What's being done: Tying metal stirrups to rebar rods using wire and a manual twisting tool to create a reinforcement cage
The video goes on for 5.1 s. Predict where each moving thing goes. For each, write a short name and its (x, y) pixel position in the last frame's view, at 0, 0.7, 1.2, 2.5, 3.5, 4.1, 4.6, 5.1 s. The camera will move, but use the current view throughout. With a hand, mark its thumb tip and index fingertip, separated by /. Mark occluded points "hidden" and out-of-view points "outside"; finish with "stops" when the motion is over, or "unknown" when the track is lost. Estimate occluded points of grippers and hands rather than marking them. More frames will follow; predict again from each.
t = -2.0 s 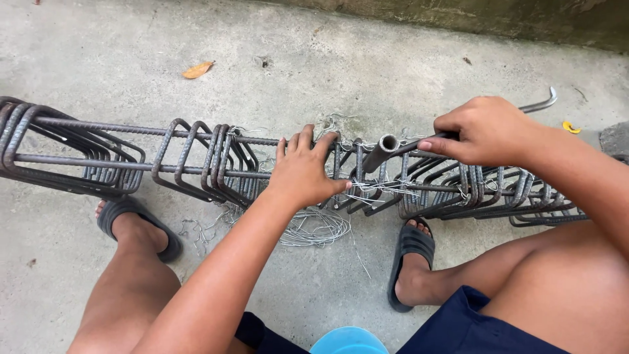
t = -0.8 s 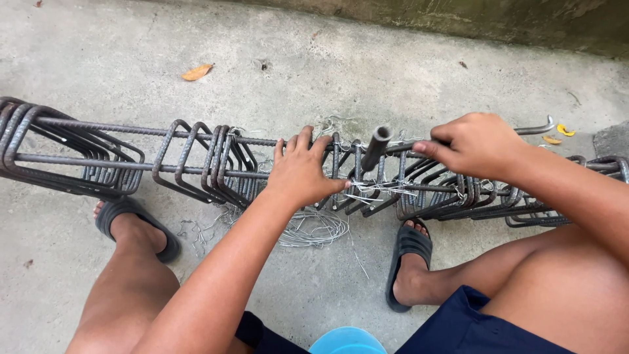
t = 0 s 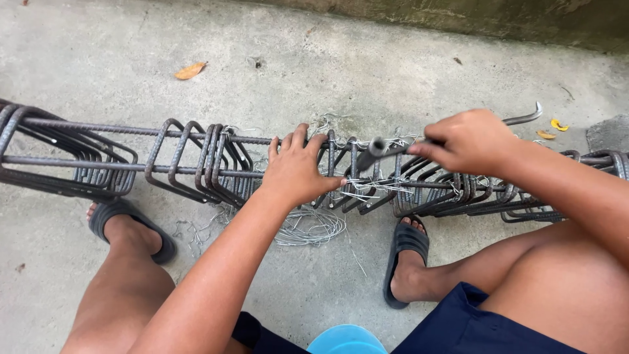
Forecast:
T-handled metal twisting tool with hooked end: (447, 139) (440, 137) (439, 143) (397, 86) (383, 87) (389, 98) (442, 88) (373, 138)
left hand: (342, 181)/(323, 138) (343, 179)/(323, 137) (344, 182)/(324, 139) (309, 171)/(295, 178) (319, 165)/(311, 172) (319, 165)/(311, 174) (301, 145)/(294, 153) (255, 118)/(262, 129)
right hand: (416, 148)/(445, 154) (422, 140)/(449, 146) (406, 153)/(435, 159) (360, 88)/(340, 82) (343, 98)/(328, 101) (347, 105)/(329, 107) (409, 103)/(388, 107) (354, 155)/(315, 154)

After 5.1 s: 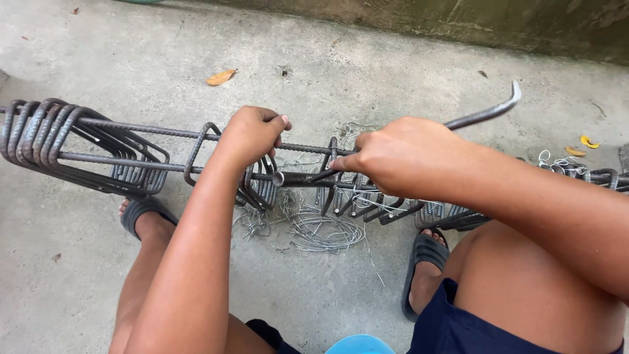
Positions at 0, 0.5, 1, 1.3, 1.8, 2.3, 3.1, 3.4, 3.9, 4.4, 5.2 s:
T-handled metal twisting tool with hooked end: (398, 146) (398, 141) (408, 149) (406, 148) (404, 134) (396, 106) (407, 118) (449, 59) (575, 38) (570, 55) (395, 115)
small bunch of steel stirrups: (248, 177) (248, 177) (248, 177) (248, 177) (248, 177) (248, 177) (248, 177) (248, 177) (238, 167) (236, 166) (238, 175)
left hand: (283, 123)/(288, 134) (308, 223)/(283, 225) (343, 202)/(332, 208) (340, 201)/(332, 207) (341, 203)/(335, 206) (343, 203)/(335, 207) (340, 205)/(330, 207) (276, 183)/(262, 192) (243, 157)/(242, 161) (243, 158)/(241, 159) (249, 154)/(229, 144)
right hand: (378, 162)/(339, 160) (370, 148)/(334, 136) (366, 161)/(350, 165) (363, 157)/(349, 165) (360, 144)/(342, 148) (359, 105)/(339, 103) (359, 129)/(355, 134) (429, 64)/(411, 45) (571, 35)/(528, 61) (577, 66)/(540, 89) (360, 124)/(357, 118)

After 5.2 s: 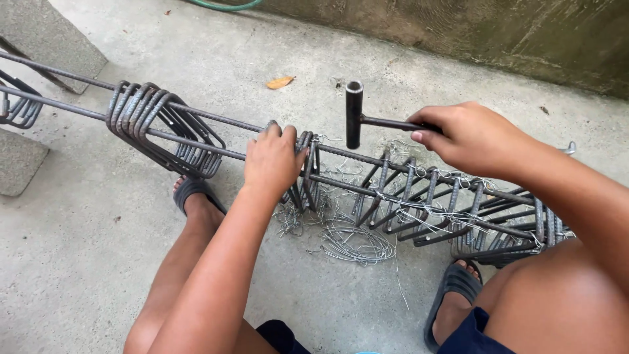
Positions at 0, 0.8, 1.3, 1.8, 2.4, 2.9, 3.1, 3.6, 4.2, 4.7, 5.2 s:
T-handled metal twisting tool with hooked end: (452, 131) (450, 129) (479, 135) (376, 117) (405, 128) (403, 142) (391, 138) (389, 94) (395, 107) (402, 137) (374, 97)
rectangular steel stirrup: (312, 172) (303, 172) (312, 170) (297, 167) (290, 159) (287, 159) (287, 162) stops
small bunch of steel stirrups: (293, 167) (269, 159) (270, 153) (265, 155) (263, 154) (263, 155) (264, 156) stops
left hand: (304, 151)/(287, 139) (316, 152)/(307, 162) (312, 151)/(298, 159) (314, 154)/(299, 155) (306, 158)/(296, 161) stops
right hand: (417, 135)/(413, 130) (425, 133)/(427, 127) (444, 136)/(437, 127) (353, 124)/(354, 117) (383, 137)/(384, 132) (387, 142)/(389, 134) (377, 145)/(386, 140) (376, 78)/(376, 101) (372, 104)/(381, 120) (379, 151)/(389, 137) (347, 97)/(344, 94)

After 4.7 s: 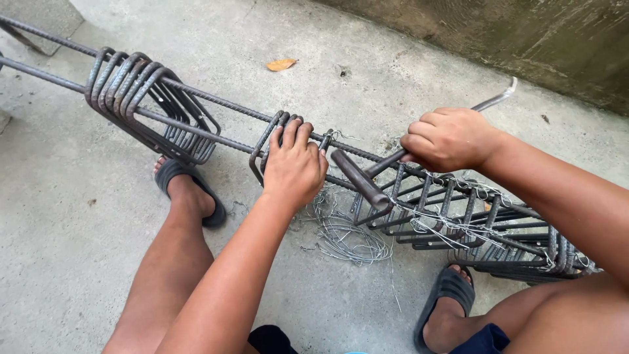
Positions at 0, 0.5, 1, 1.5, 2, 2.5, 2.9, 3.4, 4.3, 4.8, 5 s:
T-handled metal twisting tool with hooked end: (428, 141) (408, 95) (393, 67) (419, 51) (419, 87) (449, 89) (446, 100) (445, 88) (474, 90) (519, 122) (540, 124)
rectangular steel stirrup: (320, 163) (321, 165) (325, 167) (336, 168) (355, 175) (361, 178) (360, 176) (362, 178) (365, 178) stops
left hand: (322, 153)/(309, 157) (325, 154)/(311, 156) (328, 154)/(315, 155) (340, 159)/(327, 161) (359, 168)/(345, 171) (367, 167)/(347, 166) (364, 172)/(346, 175) (364, 172)/(349, 178) (370, 171)/(353, 173) (372, 176)/(358, 175) (381, 162)/(358, 149)
right hand: (402, 153)/(412, 139) (378, 93)/(373, 89) (342, 71)/(353, 80) (360, 74)/(367, 76) (375, 114)/(378, 120) (395, 101)/(399, 103) (393, 106)/(397, 110) (392, 95)/(395, 97) (415, 102)/(424, 103) (468, 121)/(463, 119) (485, 119)/(482, 115)

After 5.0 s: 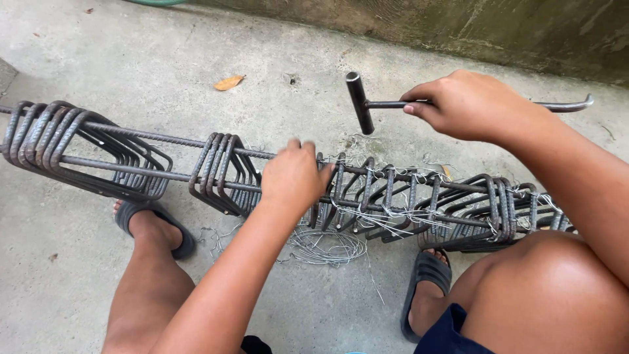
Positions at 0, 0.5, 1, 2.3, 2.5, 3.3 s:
T-handled metal twisting tool with hooked end: (462, 105) (513, 111) (516, 107) (397, 124) (411, 116) (446, 101)
rectangular steel stirrup: (317, 189) (334, 188) (333, 188) (330, 185) (326, 187) (316, 187)
left hand: (328, 166)/(304, 157) (333, 159)/(327, 160) (332, 159)/(332, 158) (334, 182)/(323, 185) (331, 180)/(320, 185) (320, 183)/(308, 187)
right hand: (410, 108)/(410, 105) (468, 107)/(467, 102) (472, 104)/(468, 98) (352, 131)/(337, 136) (367, 119)/(345, 117) (412, 100)/(391, 83)

